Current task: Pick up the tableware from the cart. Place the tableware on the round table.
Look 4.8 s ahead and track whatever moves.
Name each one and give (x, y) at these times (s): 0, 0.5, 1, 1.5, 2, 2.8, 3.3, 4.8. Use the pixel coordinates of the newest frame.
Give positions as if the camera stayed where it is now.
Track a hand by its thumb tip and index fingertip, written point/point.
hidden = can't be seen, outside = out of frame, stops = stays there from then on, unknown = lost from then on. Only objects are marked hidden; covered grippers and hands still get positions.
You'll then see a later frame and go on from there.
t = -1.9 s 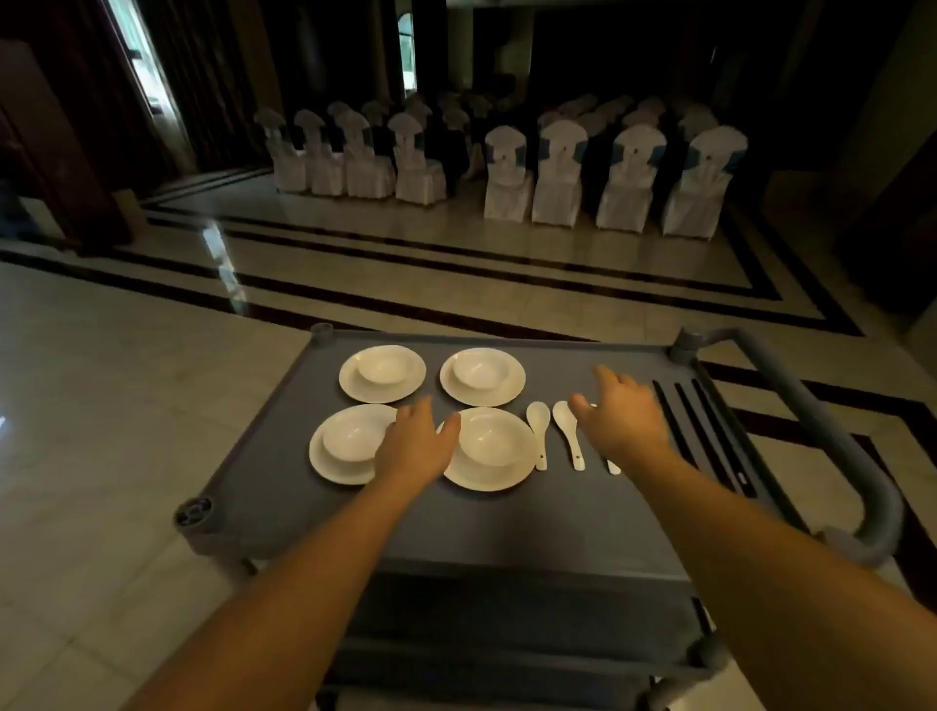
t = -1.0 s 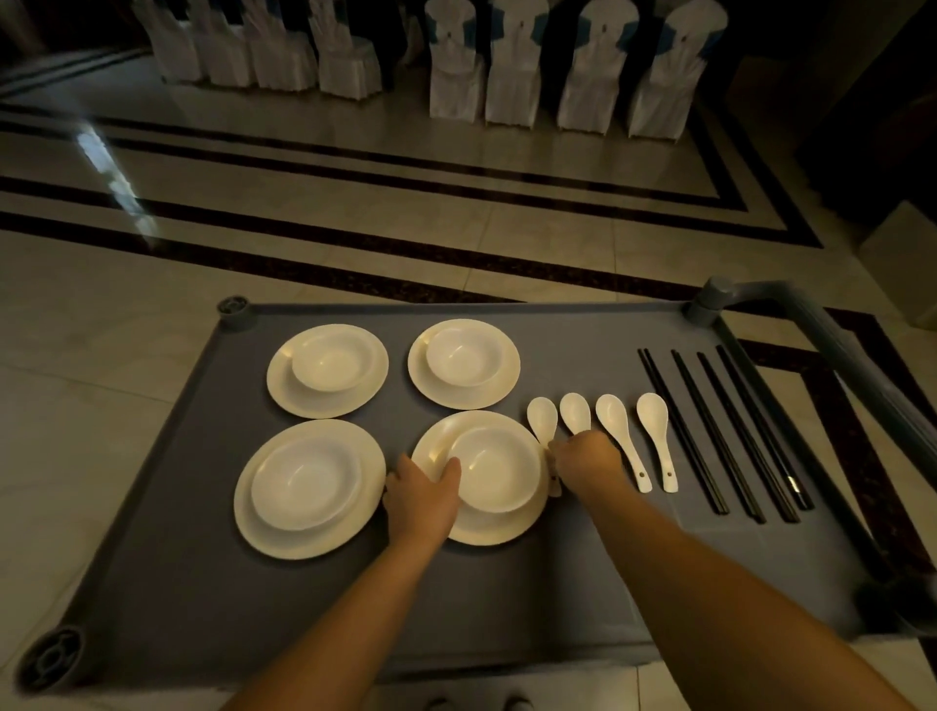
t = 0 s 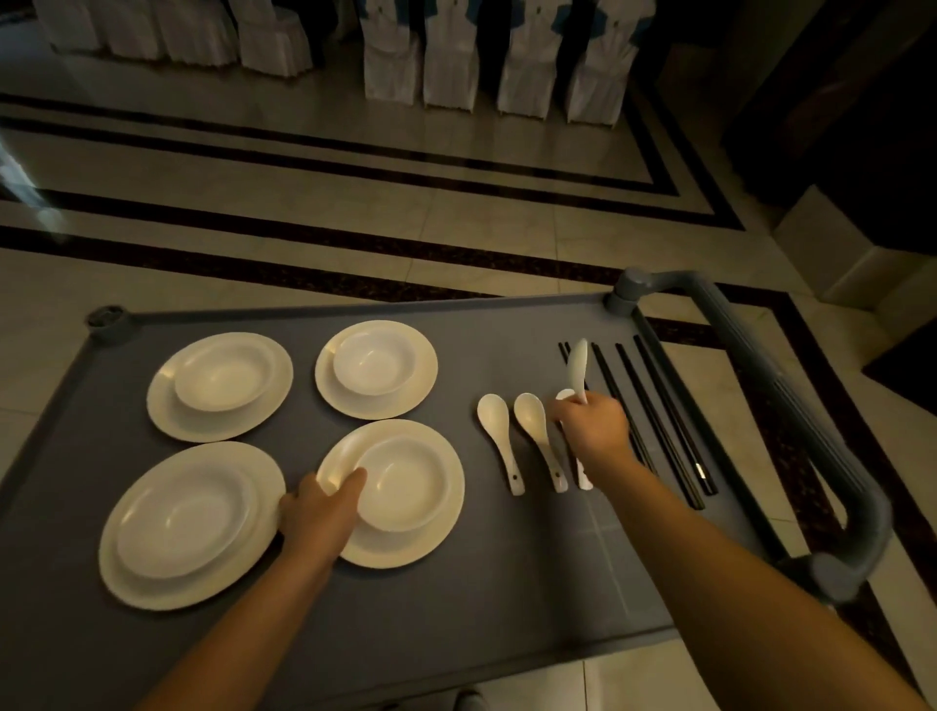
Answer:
white plate with bowl: (392, 491) (393, 492) (393, 492) (395, 490) (394, 490) (383, 457) (198, 551) hidden
white soup spoon: (578, 372) (599, 398) (590, 401) (571, 359) (461, 420) (447, 397) (250, 415) hidden
pair of black chopsticks: (571, 361) (600, 428) (613, 426) (563, 400) (476, 453) (461, 428) (300, 451) hidden
left hand: (359, 470)/(320, 477) (359, 468)/(321, 473) (359, 471)/(322, 473) (362, 470)/(317, 470) (366, 468)/(311, 476) (339, 439)/(322, 426) (107, 571)/(81, 564) unknown
right hand: (553, 408)/(556, 416) (599, 432)/(610, 438) (598, 428)/(611, 432) (546, 394)/(541, 395) (424, 444)/(452, 458) (411, 412)/(432, 417) (211, 472)/(236, 451) unknown

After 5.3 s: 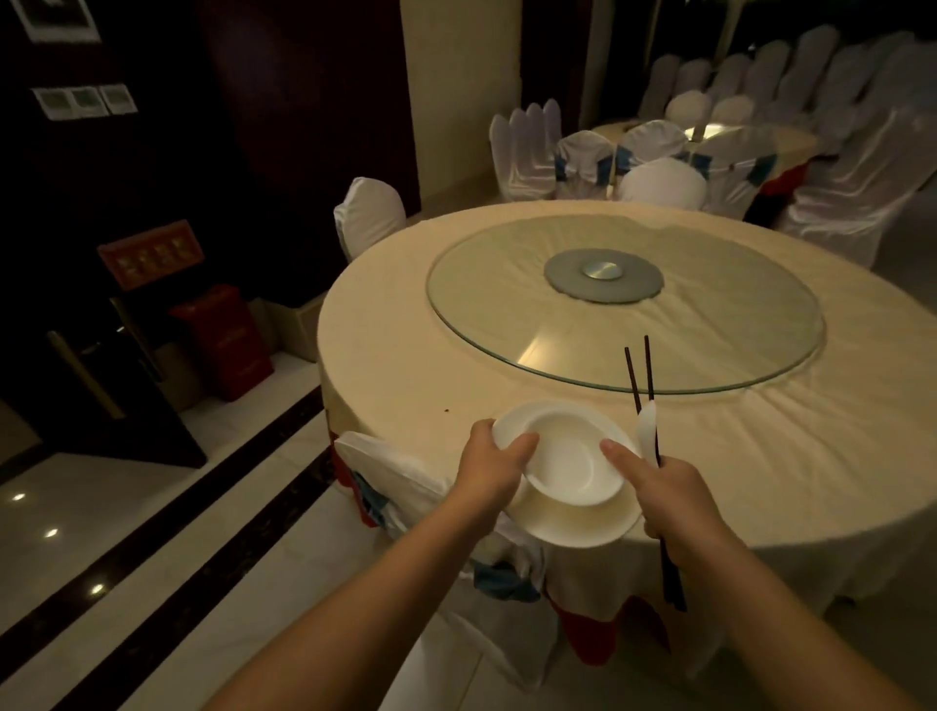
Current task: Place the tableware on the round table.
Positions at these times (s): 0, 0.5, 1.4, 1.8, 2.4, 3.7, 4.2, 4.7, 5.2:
white plate with bowl: (568, 469) (521, 411) (508, 423) (503, 431) (499, 408) stops
white soup spoon: (647, 431) (577, 386) (551, 405) (544, 413) (544, 397) (497, 411) stops
pair of black chopsticks: (657, 476) (578, 417) (549, 418) (543, 424) (541, 403) (519, 408) (512, 418) (541, 405) (524, 423)
left hand: (529, 429)/(506, 422) (493, 372)/(483, 373) (493, 395)/(486, 403) (489, 405)/(478, 412) (500, 371)/(492, 379) (494, 411)/(491, 414) (483, 424)/(481, 425) (519, 447)/(516, 469) (514, 461)/(510, 467)
right hand: (607, 442)/(618, 470) (543, 387)/(555, 413) (524, 402)/(534, 419) (519, 409)/(532, 429) (520, 403)/(531, 412) (500, 420)/(500, 424) (493, 429)/(497, 430) (534, 417)/(526, 423) (530, 442)/(523, 446)

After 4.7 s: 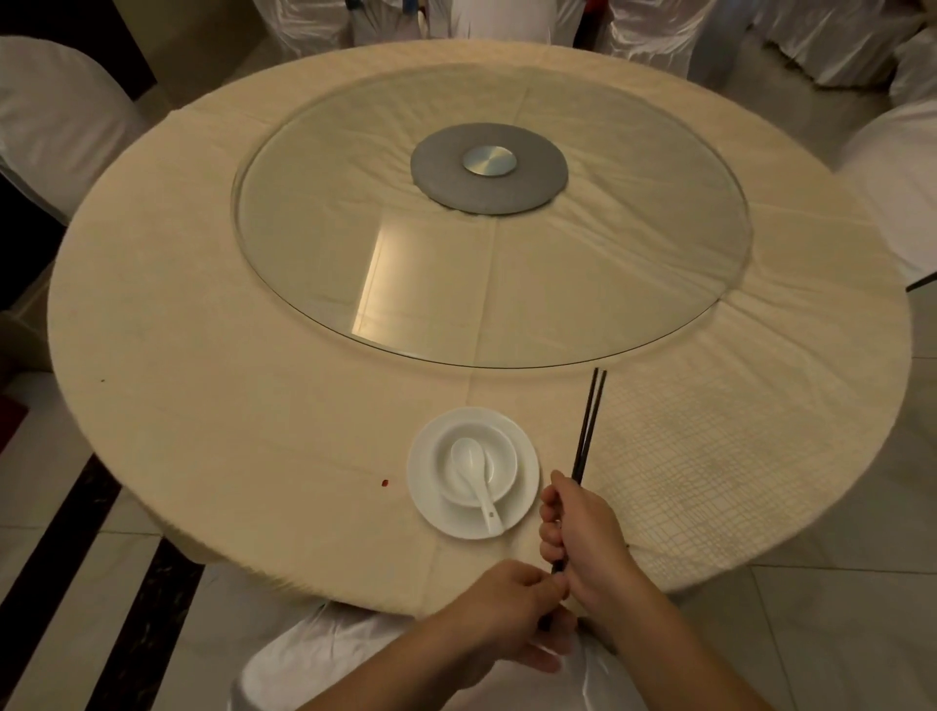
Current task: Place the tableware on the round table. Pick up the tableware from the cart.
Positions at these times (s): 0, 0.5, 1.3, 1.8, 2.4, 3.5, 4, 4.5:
pair of black chopsticks: (575, 484) (542, 503) (518, 487) (519, 451) hidden hidden hidden hidden
left hand: (569, 572)/(576, 608) (546, 566)/(551, 586) (527, 580)/(526, 589) (599, 563)/(595, 567) outside unknown
right hand: (549, 482)/(544, 501) (542, 505)/(545, 529) (520, 483)/(519, 484) (585, 484)/(576, 501) outside unknown

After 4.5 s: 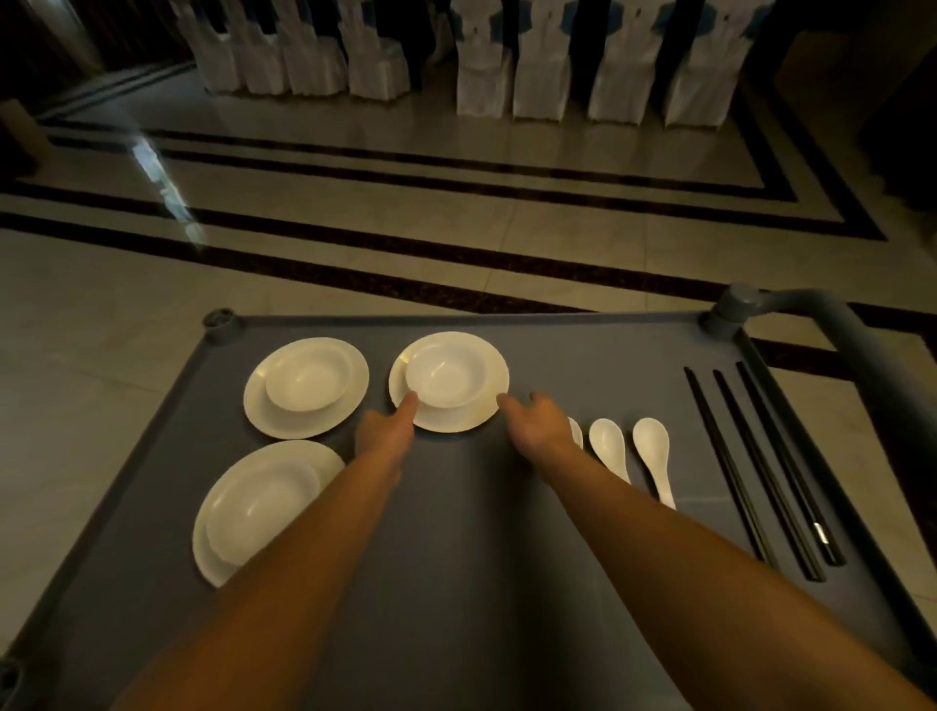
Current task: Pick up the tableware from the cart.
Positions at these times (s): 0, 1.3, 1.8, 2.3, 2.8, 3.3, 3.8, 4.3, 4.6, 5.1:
white plate with bowl: (448, 380) (458, 466) (466, 485) stops
white soup spoon: (575, 434) (575, 434) (575, 434) (563, 444) (672, 425) (719, 425) (696, 429) (708, 359) (544, 402) (528, 427)
pair of black chopsticks: (731, 468) (731, 468) (731, 468) (731, 468) (731, 468) (724, 473) (723, 479) (689, 418) (559, 457) (545, 483)
left hand: (414, 390)/(380, 412) (422, 470)/(410, 480) (428, 486)/(418, 490) (427, 487)/(414, 490) (426, 485)/(419, 491) (425, 484)/(413, 489) (424, 486)/(414, 490) (424, 486)/(412, 489) (423, 485)/(415, 490) (424, 480)/(412, 476)
right hand: (502, 395)/(528, 399) (496, 459)/(512, 465) (516, 468)/(528, 508) (574, 486)/(580, 478) (644, 466)/(656, 464) (712, 463)/(732, 471) (706, 459)/(722, 470) (661, 391)/(662, 397) (498, 433)/(524, 444) (491, 456)/(517, 457)

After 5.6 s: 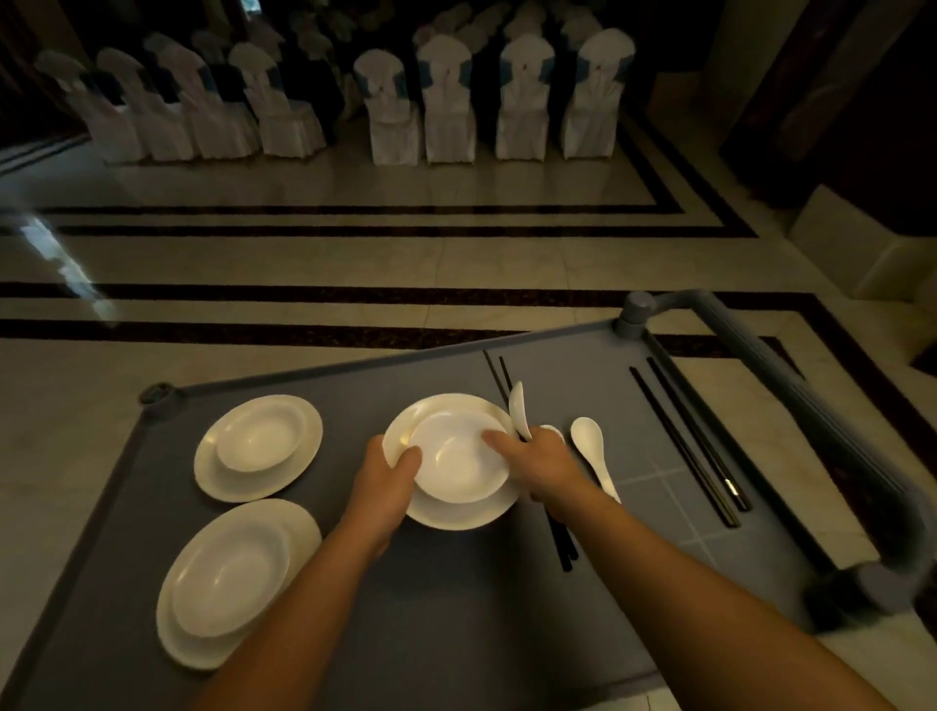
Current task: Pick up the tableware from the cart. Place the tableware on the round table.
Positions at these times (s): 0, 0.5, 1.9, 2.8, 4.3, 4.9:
white plate with bowl: (454, 459) (621, 462) hidden hidden hidden hidden
white soup spoon: (518, 410) (744, 445) hidden hidden hidden hidden
pair of black chopsticks: (533, 465) (730, 537) hidden hidden hidden hidden
left hand: (414, 446)/(403, 431) (580, 419)/(570, 394) unknown
right hand: (485, 427)/(501, 437) (677, 440)/(696, 463) unknown

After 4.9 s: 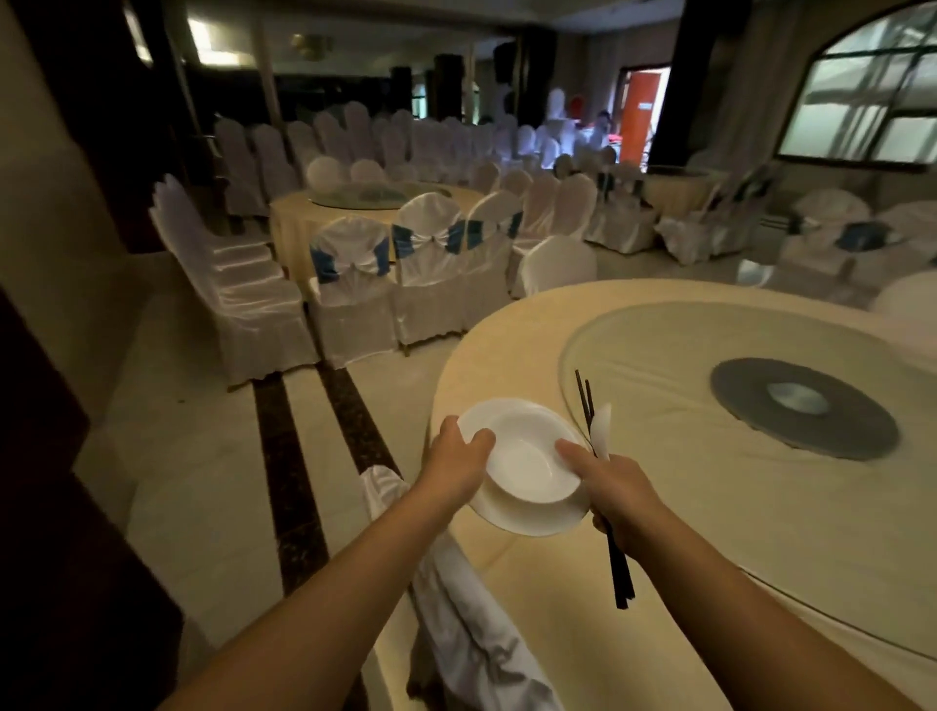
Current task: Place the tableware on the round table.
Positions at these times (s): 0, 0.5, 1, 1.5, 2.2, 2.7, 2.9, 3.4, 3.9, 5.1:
white plate with bowl: (524, 463) (592, 517) (591, 541) (576, 555) (562, 506) stops
white soup spoon: (602, 431) (673, 521) (659, 558) (640, 574) (619, 505) (635, 540) (606, 548) (575, 545) (572, 554) (572, 554)
pair of black chopsticks: (605, 493) (655, 569) (638, 596) (618, 610) (587, 535) (543, 494) (536, 485) (543, 498) (564, 492) (603, 595)
left hand: (483, 426)/(463, 416) (570, 478)/(561, 476) (576, 502)/(568, 501) (566, 512)/(558, 518) (593, 475)/(603, 504) (554, 459)/(557, 473) (543, 449)/(548, 465) (550, 458)/(554, 473) (559, 459)/(566, 472) (559, 486)/(557, 505)
right hand: (561, 446)/(568, 473) (631, 511)/(634, 529) (623, 539)/(631, 562) (609, 557)/(612, 580) (580, 515)/(564, 515) (606, 544)/(599, 556) (595, 559)/(607, 571) (586, 564)/(586, 574) (641, 532)/(609, 518) (591, 613)/(591, 636)

